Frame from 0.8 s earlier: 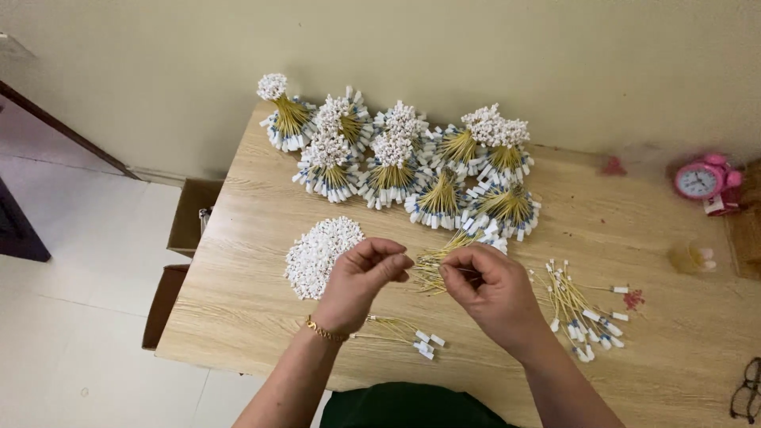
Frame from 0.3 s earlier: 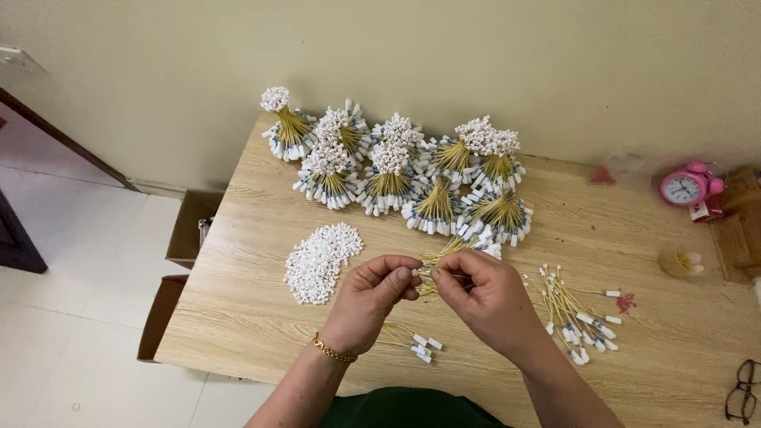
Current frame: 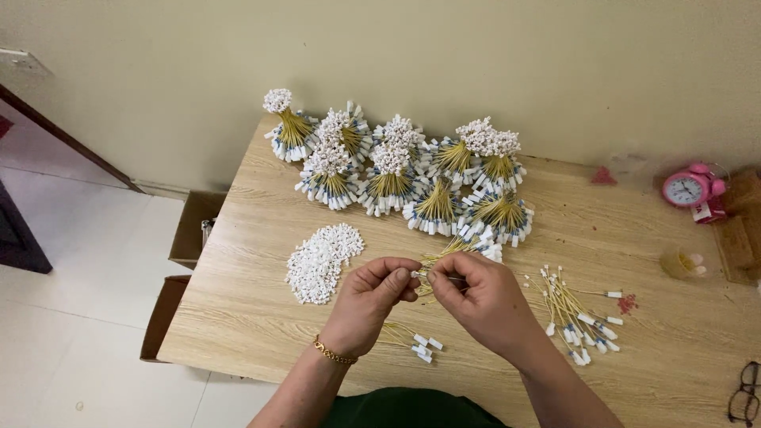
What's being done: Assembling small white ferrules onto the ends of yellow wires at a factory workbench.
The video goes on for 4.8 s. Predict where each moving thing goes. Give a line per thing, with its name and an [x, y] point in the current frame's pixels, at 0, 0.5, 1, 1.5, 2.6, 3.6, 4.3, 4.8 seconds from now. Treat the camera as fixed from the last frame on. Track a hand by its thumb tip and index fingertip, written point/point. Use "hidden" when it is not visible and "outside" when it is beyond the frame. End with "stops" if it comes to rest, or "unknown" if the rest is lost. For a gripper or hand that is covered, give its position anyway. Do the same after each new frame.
yellow wire with white connector: [449, 277] [449, 277] [448, 277] [435, 265] [440, 270] [397, 329] [407, 325] [407, 325]
yellow wire with white connector: hidden hidden hidden hidden hidden [451, 298] [462, 265] [458, 259]
left hand: [406, 274]/[418, 267] [407, 272]/[418, 267] [410, 275]/[418, 268] [400, 263]/[409, 258] [400, 263]/[402, 255] [367, 316]/[366, 309] [450, 277]/[449, 269] [410, 273]/[413, 271]
right hand: [436, 279]/[436, 289] [434, 277]/[436, 288] [434, 280]/[438, 289] [440, 269]/[426, 258] [427, 268]/[434, 276] [461, 316]/[469, 307] [464, 273]/[461, 265] [513, 241]/[500, 254]

